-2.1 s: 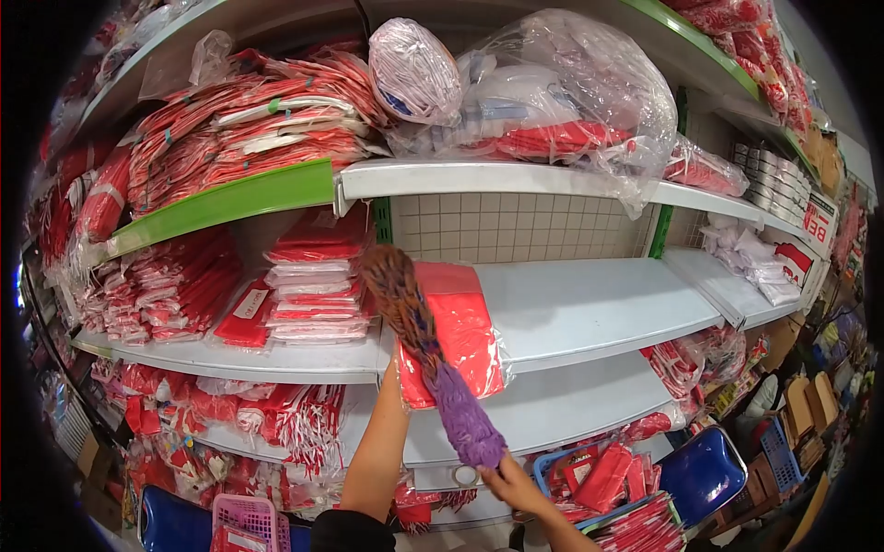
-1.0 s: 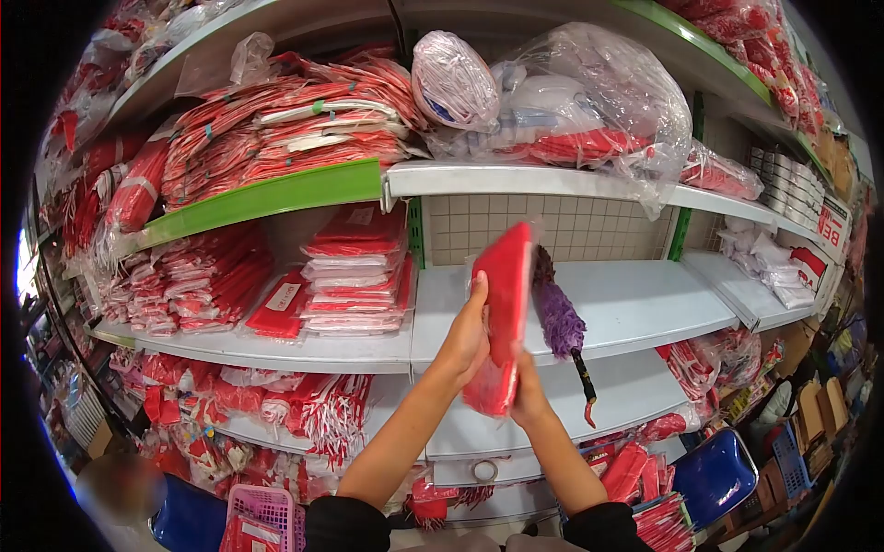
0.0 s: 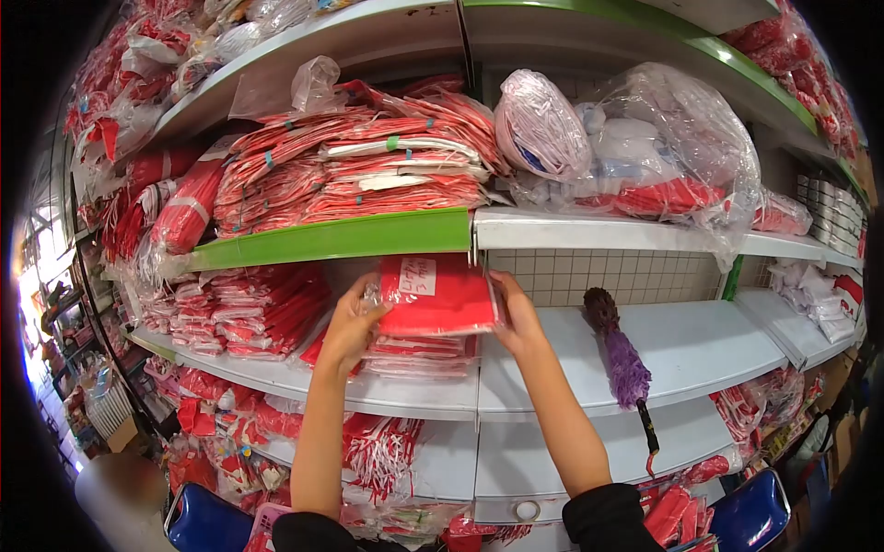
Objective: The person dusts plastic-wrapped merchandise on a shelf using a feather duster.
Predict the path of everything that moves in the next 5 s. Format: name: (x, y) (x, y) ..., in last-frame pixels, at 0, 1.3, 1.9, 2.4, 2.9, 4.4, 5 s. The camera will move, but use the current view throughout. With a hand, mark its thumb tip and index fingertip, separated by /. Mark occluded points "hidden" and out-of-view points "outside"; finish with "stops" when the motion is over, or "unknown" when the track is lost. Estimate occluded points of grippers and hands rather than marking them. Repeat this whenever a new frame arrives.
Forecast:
red plastic-wrapped cloth packet: (434, 295) (420, 277) (421, 266) stops
red and white plastic-wrapped cloth packet: outside outside outside outside outside (248, 519) (287, 445)
left hand: (391, 306)/(384, 279) (378, 273)/(377, 263) (335, 527)/(330, 522) unknown
right hand: (493, 273)/(477, 274) (446, 303)/(459, 273) (435, 519)/(433, 515) outside (326, 548)/(326, 548) (235, 495)/(235, 492) (299, 451)/(302, 437)

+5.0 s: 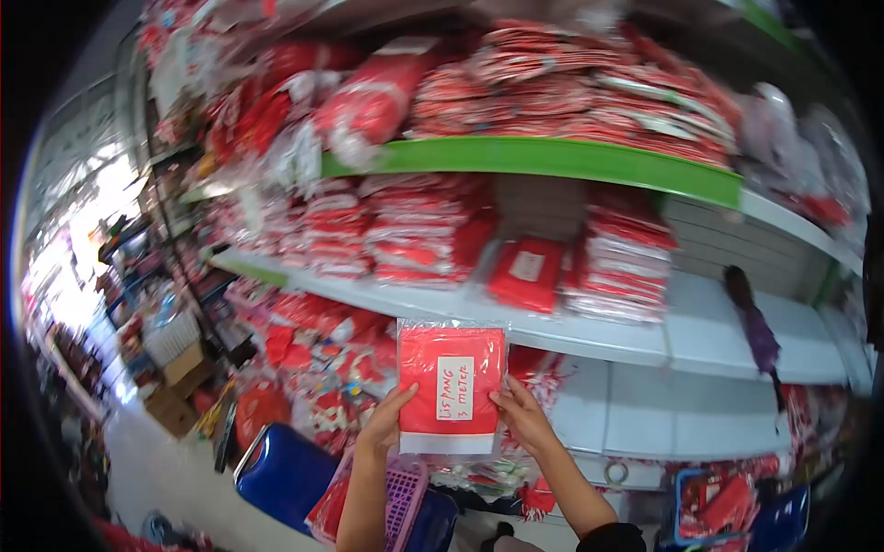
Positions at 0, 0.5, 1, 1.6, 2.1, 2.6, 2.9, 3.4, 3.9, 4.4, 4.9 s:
purple and brown feather duster: (761, 341) (761, 341) (767, 339) (744, 372) (708, 373) (748, 384) (731, 390) (720, 380) (730, 343) (752, 335) (709, 385)
red and white plastic-wrapped cloth packet: (450, 388) (643, 381) (708, 352) (711, 329) (707, 328) (701, 332) (699, 330) (709, 331) (717, 333) (703, 333) (718, 335)
left hand: (412, 385)/(422, 380) (631, 361)/(636, 356) (712, 331)/(716, 332) (702, 293)/(729, 302) (677, 297)/(706, 300) (678, 302)/(708, 306) (682, 306)/(709, 307) (705, 299)/(723, 303) (718, 302)/(731, 306) (705, 303)/(717, 306) (704, 305)/(725, 307)
right hand: (495, 395)/(492, 379) (693, 413)/(695, 390) (772, 379)/(785, 359) (743, 434)/(732, 446) (737, 436)/(730, 445) (734, 448)/(724, 461) (724, 457)/(716, 470) (731, 450)/(719, 467) (753, 403)/(744, 414) (755, 400)/(748, 407) (734, 453)/(728, 465)

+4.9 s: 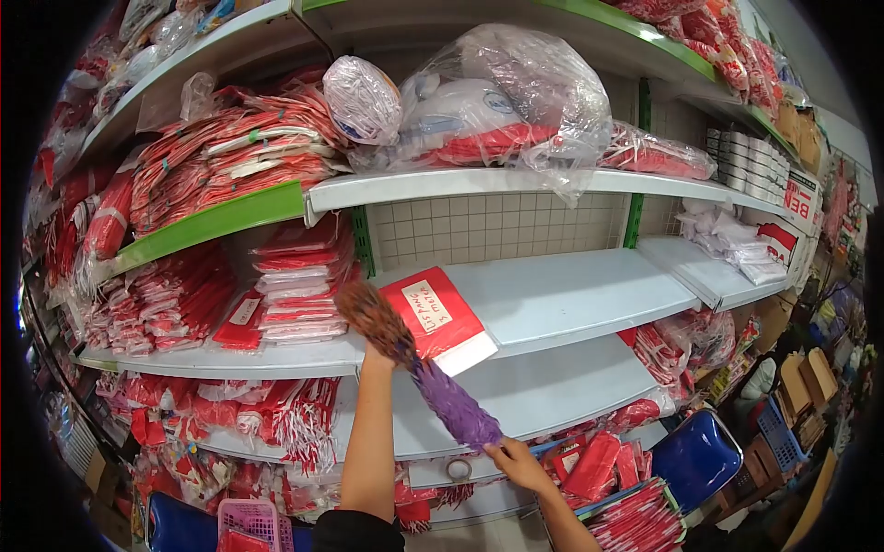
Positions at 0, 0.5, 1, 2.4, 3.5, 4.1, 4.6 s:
purple and brown feather duster: (431, 379) (512, 357) (520, 286) (455, 330) (399, 349) (485, 318) (480, 307)
red and white plastic-wrapped cloth packet: (437, 324) (428, 322) (496, 387) (426, 316) (428, 322) stops
left hand: (374, 305)/(394, 301) (379, 296)/(410, 296) (475, 359)/(482, 357) (375, 286)/(401, 277) (372, 293)/(399, 288) stops
right hand: (487, 446)/(496, 457) (526, 427)/(525, 446) (517, 423)/(517, 401) (478, 409)/(483, 426) (440, 421)/(449, 437) (482, 397)/(491, 386) (494, 348)/(505, 312)

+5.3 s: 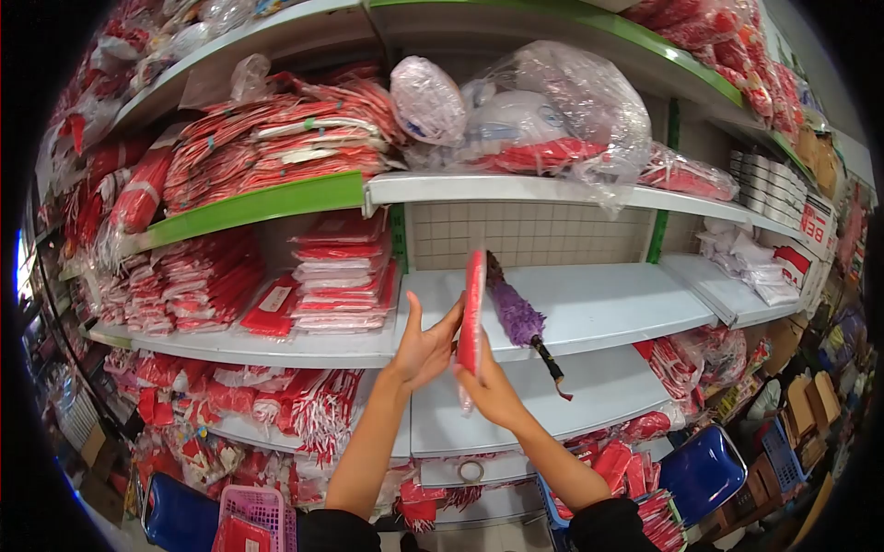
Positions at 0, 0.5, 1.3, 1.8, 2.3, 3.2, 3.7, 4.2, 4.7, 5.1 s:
red and white plastic-wrapped cloth packet: (472, 326) (404, 297) (341, 246) (333, 239) (333, 238) (342, 234) stops
left hand: (414, 293)/(472, 301) (318, 262)/(311, 243) (334, 271)/(318, 256) (332, 281)/(317, 254) (333, 276)/(315, 249) (324, 466)/(321, 459) outside outside outside outside
right hand: (451, 370)/(470, 319) (424, 312)/(415, 295) (357, 217)/(376, 209) (315, 254)/(320, 244) (316, 249)/(323, 235) (361, 474)/(351, 460) (447, 551)/(448, 549) (322, 541)/(324, 538) (237, 541)/(227, 537) outside/(221, 551)

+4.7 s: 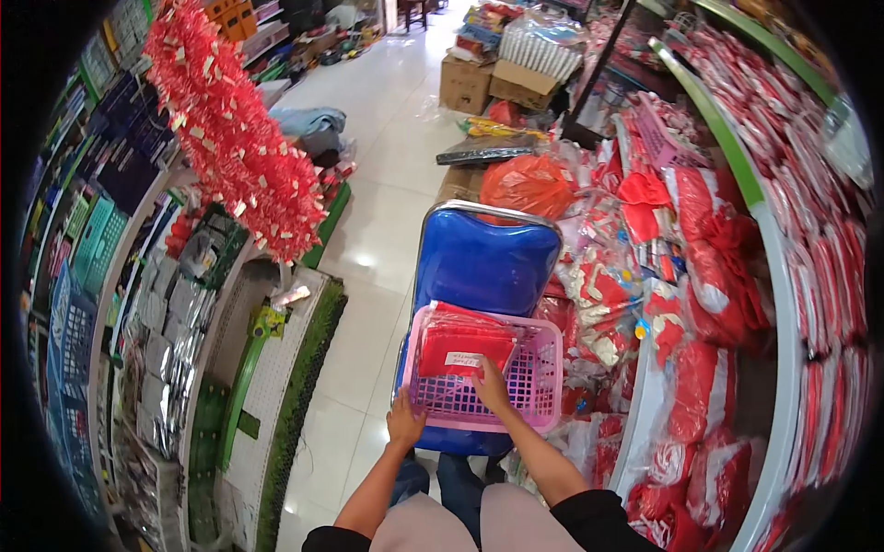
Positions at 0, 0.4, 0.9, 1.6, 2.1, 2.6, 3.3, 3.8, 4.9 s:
red plastic-wrapped cloth packet: (466, 348) (460, 352) (469, 351) (609, 382) outside hidden hidden hidden hidden
left hand: (425, 414)/(402, 386) (429, 418)/(401, 387) (435, 403)/(400, 386) (568, 408)/(577, 390) outside unknown
right hand: (474, 374)/(477, 357) (452, 347)/(452, 330) (487, 355)/(494, 354) (690, 440)/(692, 418) outside unknown

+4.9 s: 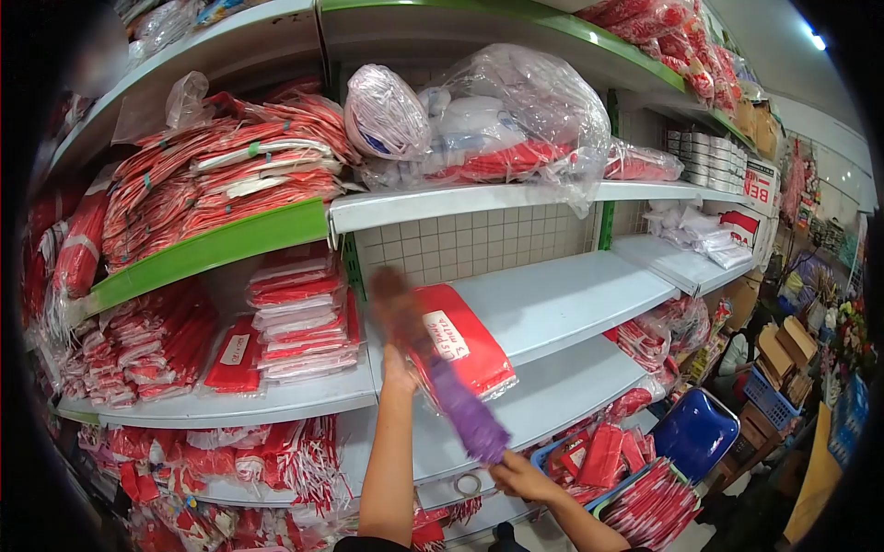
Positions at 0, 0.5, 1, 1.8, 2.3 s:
purple and brown feather duster: (449, 384) (466, 372) (470, 356) (456, 388) (471, 354)
right hand: (488, 470)/(484, 462) (489, 451)/(495, 452) (486, 434)/(483, 426) (507, 466)/(513, 464) (501, 428)/(500, 425)

